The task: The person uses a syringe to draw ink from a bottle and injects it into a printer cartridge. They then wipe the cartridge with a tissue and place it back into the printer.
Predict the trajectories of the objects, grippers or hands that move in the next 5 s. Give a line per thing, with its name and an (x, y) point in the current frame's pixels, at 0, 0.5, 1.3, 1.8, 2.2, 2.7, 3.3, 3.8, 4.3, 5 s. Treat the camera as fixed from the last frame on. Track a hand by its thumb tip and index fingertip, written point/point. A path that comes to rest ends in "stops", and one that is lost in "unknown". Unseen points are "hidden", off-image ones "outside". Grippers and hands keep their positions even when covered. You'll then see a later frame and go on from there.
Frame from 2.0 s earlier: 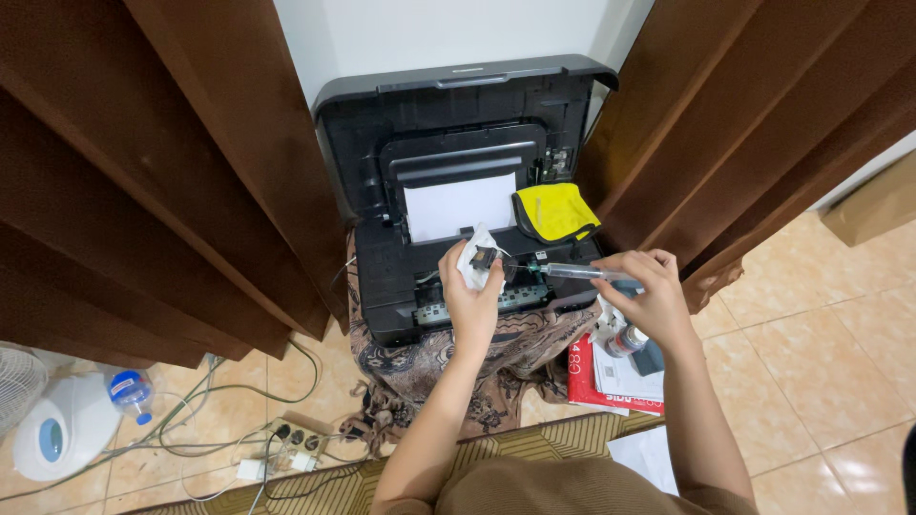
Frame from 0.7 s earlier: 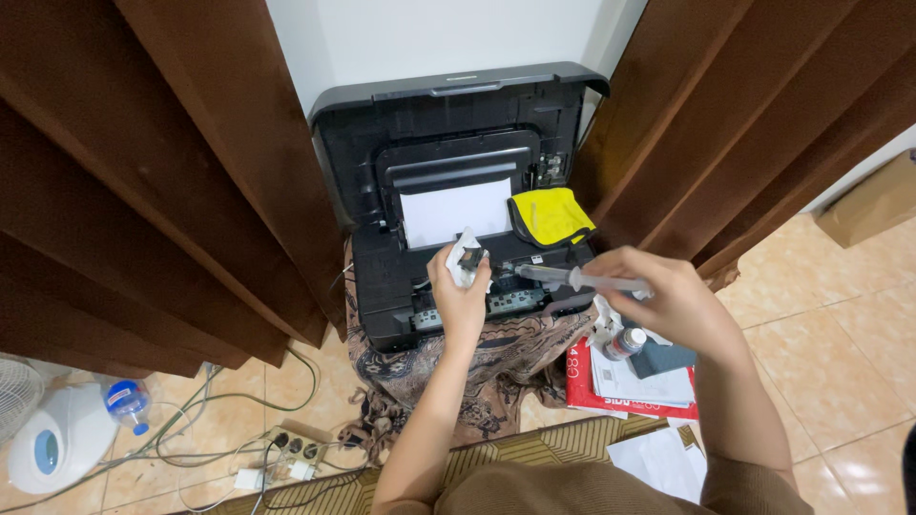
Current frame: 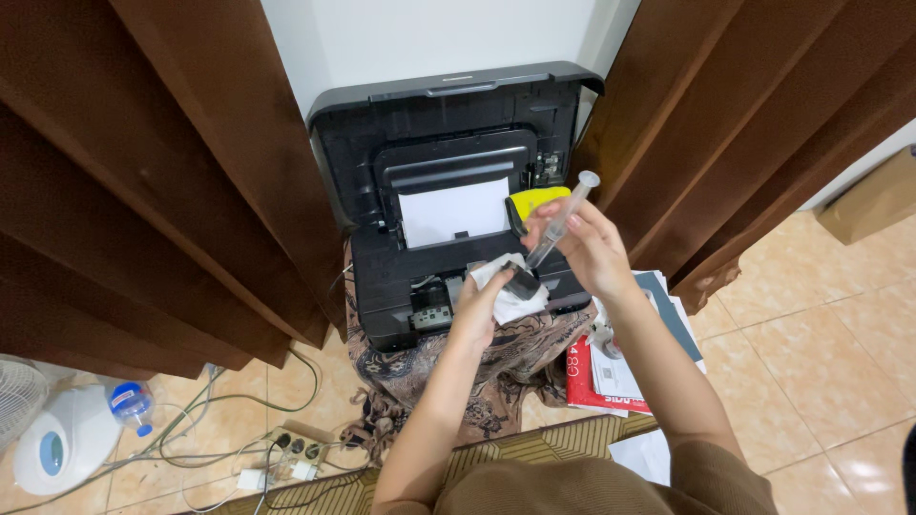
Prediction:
clear plastic syringe: (560, 222) (545, 224) (547, 235) (555, 221) (547, 235) (549, 230) (547, 233) (550, 226) (574, 232) (580, 235)
left hand: (508, 273)/(502, 263) (512, 274)/(506, 266) (507, 272)/(499, 266) (508, 274)/(501, 267) (506, 275)/(499, 269) (507, 275)/(498, 267) (507, 276)/(501, 269) (506, 274)/(498, 268) (504, 270)/(484, 266) (509, 273)/(489, 274)
right hand: (574, 219)/(547, 217) (556, 224)/(533, 229) (539, 257)/(536, 223) (551, 239)/(539, 215) (539, 261)/(539, 220) (549, 251)/(543, 231) (535, 253)/(538, 230) (543, 248)/(538, 227) (637, 213)/(568, 249) (660, 210)/(583, 257)

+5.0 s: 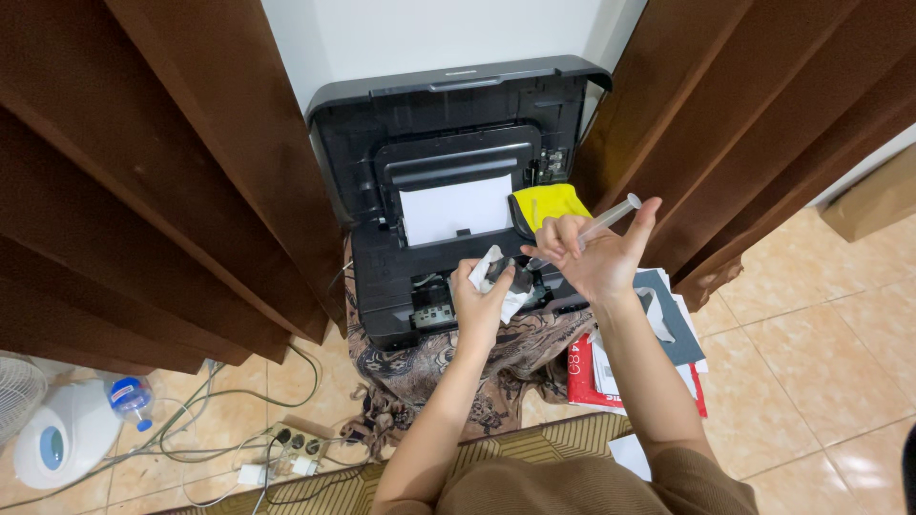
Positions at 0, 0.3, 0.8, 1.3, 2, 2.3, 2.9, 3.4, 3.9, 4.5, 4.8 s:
right hand: (666, 207)/(587, 254) (655, 205)/(583, 252) (652, 208)/(586, 252) stops

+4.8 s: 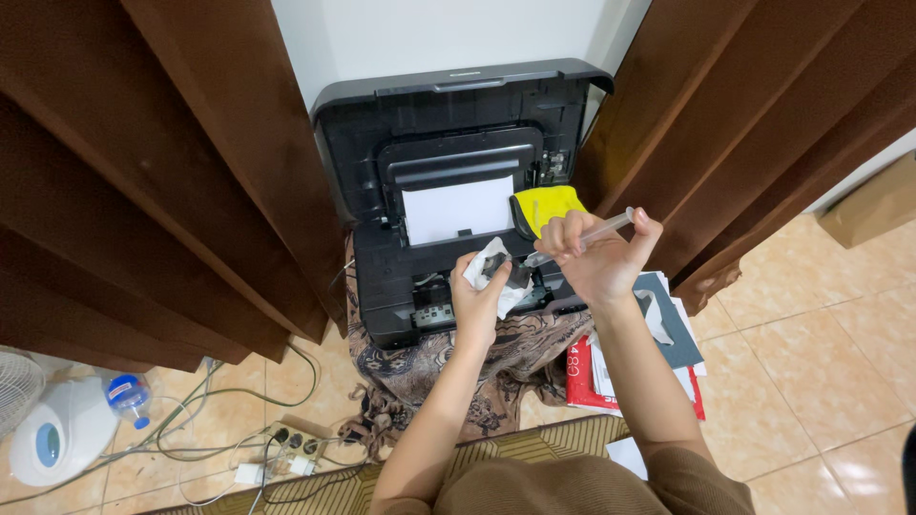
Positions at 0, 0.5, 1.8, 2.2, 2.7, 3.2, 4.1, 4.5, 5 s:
clear plastic syringe: (582, 236) (582, 238) (573, 241) (568, 241) (563, 242) (560, 243) (558, 244) (557, 244) (553, 237)
right hand: (647, 211)/(586, 252) (645, 213)/(585, 253) (620, 214)/(576, 233) (609, 214)/(575, 228) (597, 215)/(574, 223) (590, 215)/(572, 221) (580, 220)/(569, 215) (579, 219)/(567, 214) (544, 236)/(558, 216)

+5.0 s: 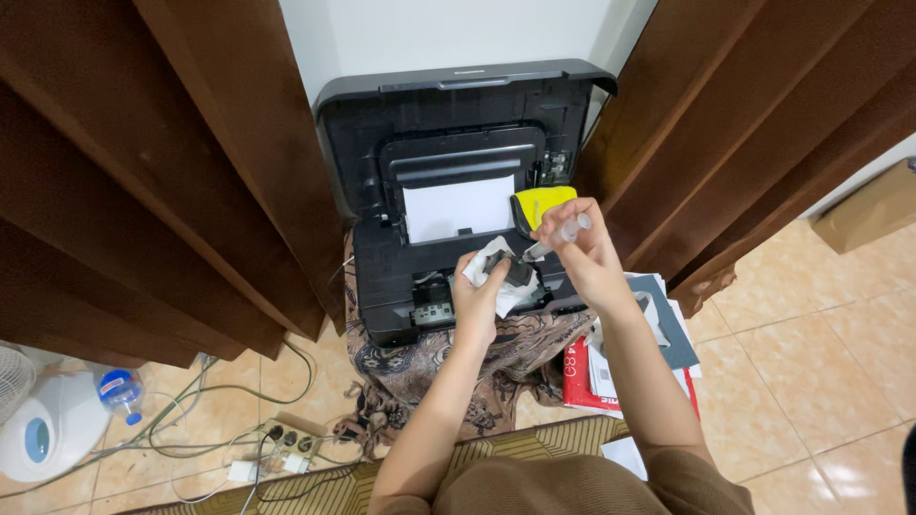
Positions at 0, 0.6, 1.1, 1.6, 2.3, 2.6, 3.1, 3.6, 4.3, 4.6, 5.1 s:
clear plastic syringe: (557, 237) (554, 230) (558, 232) (555, 230) (560, 226) (566, 225) (578, 220) (668, 243) (697, 288) (658, 271) (584, 232)
black ink cartridge: (511, 267) (503, 264) (504, 265) (505, 264) (505, 266) (506, 266) (508, 266) (564, 260) (643, 298) (605, 285) (542, 272)
ink-stained white tissue: (502, 283) (496, 279) (496, 279) (498, 279) (498, 280) (498, 280) (500, 281) (557, 275) (633, 309) (597, 297) (536, 285)
left hand: (505, 262)/(492, 252) (498, 258)/(482, 249) (498, 258)/(482, 249) (500, 258)/(486, 249) (500, 259)/(487, 251) (500, 259)/(485, 250) (501, 259)/(488, 250) (556, 257)/(543, 244) (636, 293)/(625, 279) (598, 280)/(586, 268) (533, 268)/(521, 258)
right hand: (548, 236)/(562, 217) (552, 236)/(561, 213) (558, 237)/(562, 210) (552, 237)/(558, 217) (562, 233)/(572, 204) (567, 229)/(576, 201) (585, 219)/(594, 192) (693, 244)/(686, 236) (711, 307)/(712, 327) (664, 292)/(670, 286) (595, 241)/(584, 236)

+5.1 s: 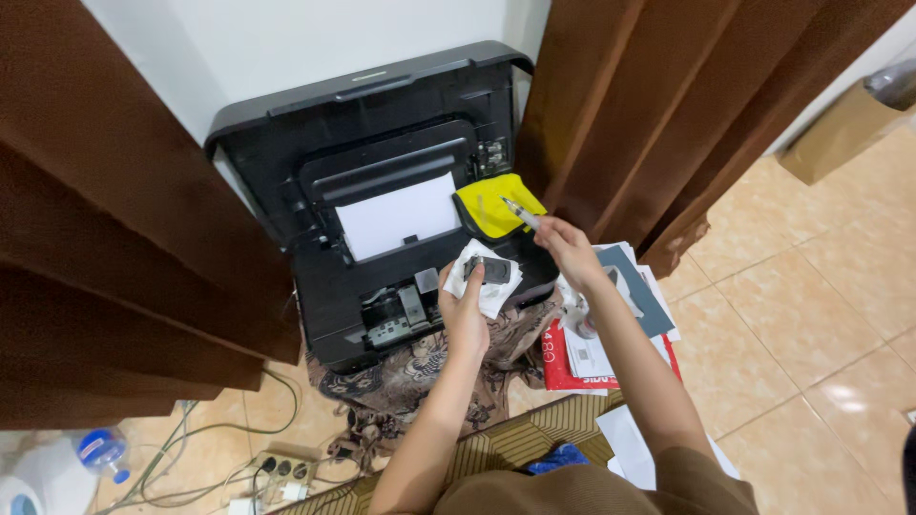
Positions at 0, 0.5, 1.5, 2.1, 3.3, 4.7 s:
clear plastic syringe: (530, 219) (519, 201) stops
black ink cartridge: (490, 270) (469, 275) (468, 276) (502, 264) (542, 249) (564, 257)
ink-stained white tissue: (485, 285) (465, 289) (464, 290) (498, 280) (521, 266) (532, 261)
left hand: (478, 268)/(467, 258) (456, 273)/(445, 262) (455, 276)/(444, 265) (489, 264)/(478, 252) (501, 269)/(506, 239) (541, 276)/(530, 248)
right hand: (543, 226)/(532, 222) (532, 206)/(524, 198) (533, 210)/(526, 199) (567, 212)/(564, 203) (564, 256)/(557, 244) (584, 260)/(551, 240)

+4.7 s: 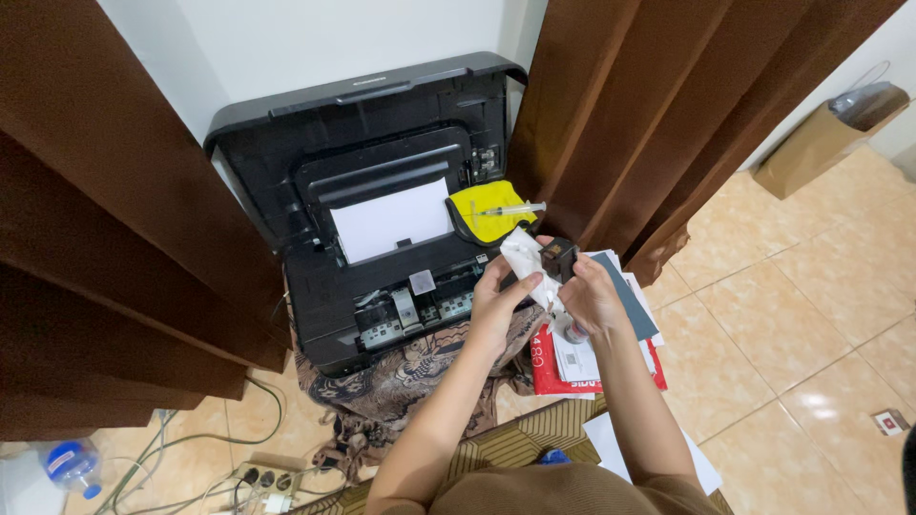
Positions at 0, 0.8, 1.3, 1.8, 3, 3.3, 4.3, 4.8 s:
black ink cartridge: (558, 259) (580, 253) (582, 257) (578, 254) (552, 253) (542, 253) (539, 251) (571, 248)
ink-stained white tissue: (527, 263) (544, 261) (541, 269) (534, 266) (517, 257) (524, 266) (521, 268) (500, 248)
left hand: (536, 278)/(525, 251) (514, 264)/(515, 267) (515, 264)/(517, 263) (512, 266)/(504, 269) (513, 270)/(508, 258) (515, 272)/(512, 258) (512, 276)/(511, 261) (489, 264)/(488, 246)
right hand: (577, 262)/(545, 243) (599, 256)/(567, 236) (599, 262)/(564, 238) (590, 250)/(579, 244) (561, 270)/(566, 249) (546, 270)/(556, 248) (551, 268)/(556, 248) (594, 249)/(555, 251)

